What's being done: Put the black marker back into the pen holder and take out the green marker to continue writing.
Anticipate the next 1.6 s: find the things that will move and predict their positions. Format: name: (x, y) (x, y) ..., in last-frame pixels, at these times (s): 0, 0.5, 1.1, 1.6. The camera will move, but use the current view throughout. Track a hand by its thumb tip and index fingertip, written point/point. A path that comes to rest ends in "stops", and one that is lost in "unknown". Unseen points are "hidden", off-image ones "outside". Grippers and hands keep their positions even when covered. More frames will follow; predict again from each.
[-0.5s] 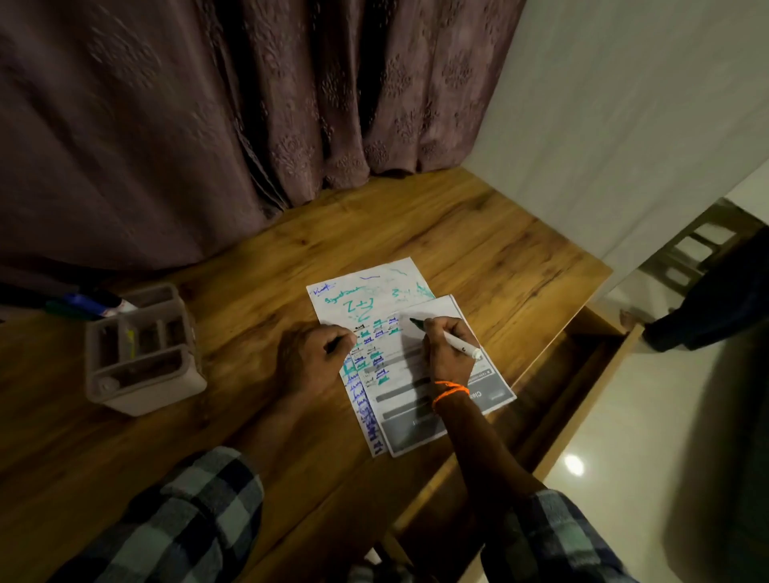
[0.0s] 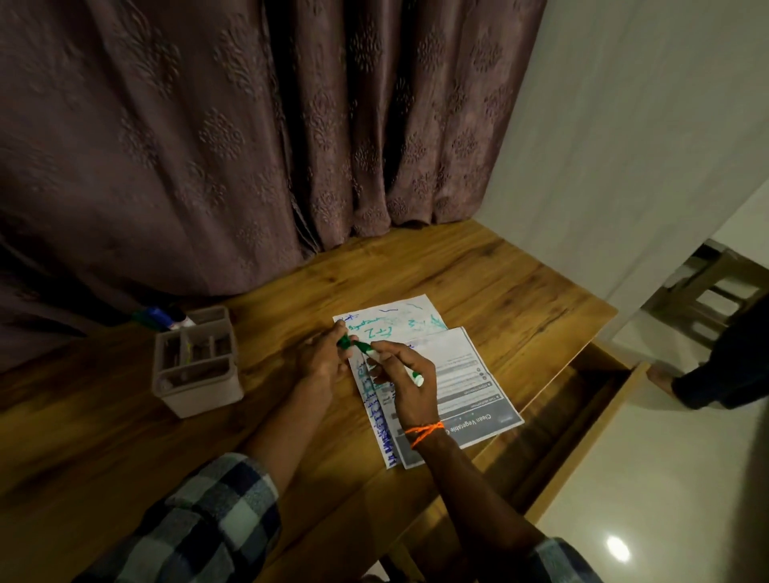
white marker with green ends: (390, 359) (376, 362) (230, 300) (184, 287)
green marker cap: (345, 343) (349, 343) (212, 266) (181, 262)
left hand: (346, 325)/(348, 333) (345, 323)/(350, 331) (204, 244)/(209, 239) (191, 275)/(190, 258)
right hand: (385, 353)/(372, 346) (371, 349)/(354, 344) (242, 292)/(235, 286) (197, 301)/(196, 296)

